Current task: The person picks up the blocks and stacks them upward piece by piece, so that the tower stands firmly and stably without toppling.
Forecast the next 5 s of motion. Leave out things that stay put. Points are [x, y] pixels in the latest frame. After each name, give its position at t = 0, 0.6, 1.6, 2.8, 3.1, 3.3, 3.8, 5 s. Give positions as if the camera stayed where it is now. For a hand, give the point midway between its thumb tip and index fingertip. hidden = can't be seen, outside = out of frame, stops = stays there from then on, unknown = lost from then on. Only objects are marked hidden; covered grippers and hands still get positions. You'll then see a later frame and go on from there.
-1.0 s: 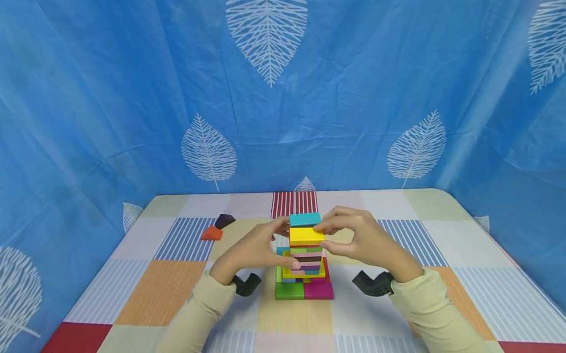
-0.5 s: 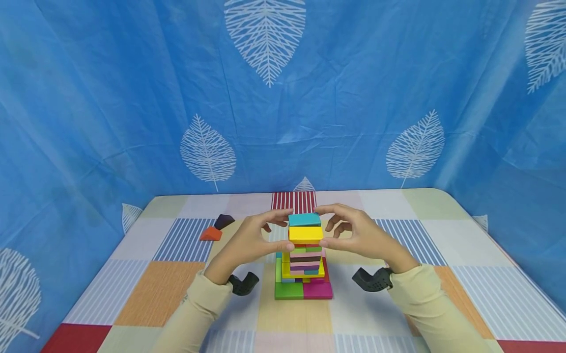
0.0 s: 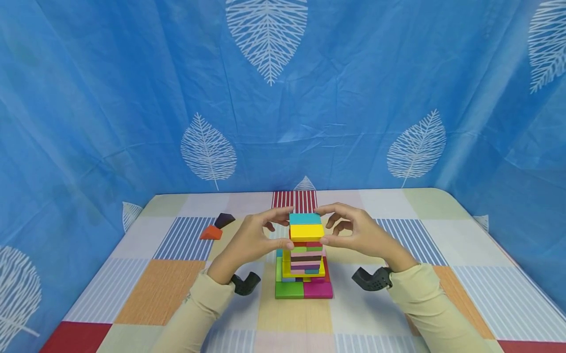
orange triangular block: [211, 232] [211, 232] [211, 232] [212, 233] [212, 234] [223, 220] [271, 205] [307, 216]
left hand: [295, 227] [295, 229] [295, 230] [210, 236] [210, 236] [222, 223] [269, 206] [308, 214]

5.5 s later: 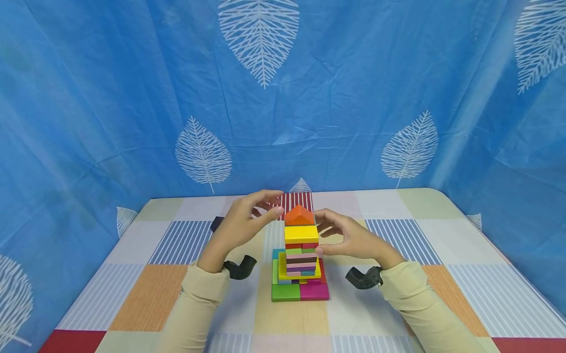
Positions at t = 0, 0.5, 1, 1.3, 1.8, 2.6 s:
dark brown triangular block: [217, 224] [217, 224] [220, 223] [222, 218] [251, 197] [298, 228]
left hand: [284, 204] [231, 197] [220, 220] [224, 218] [249, 198] [298, 230]

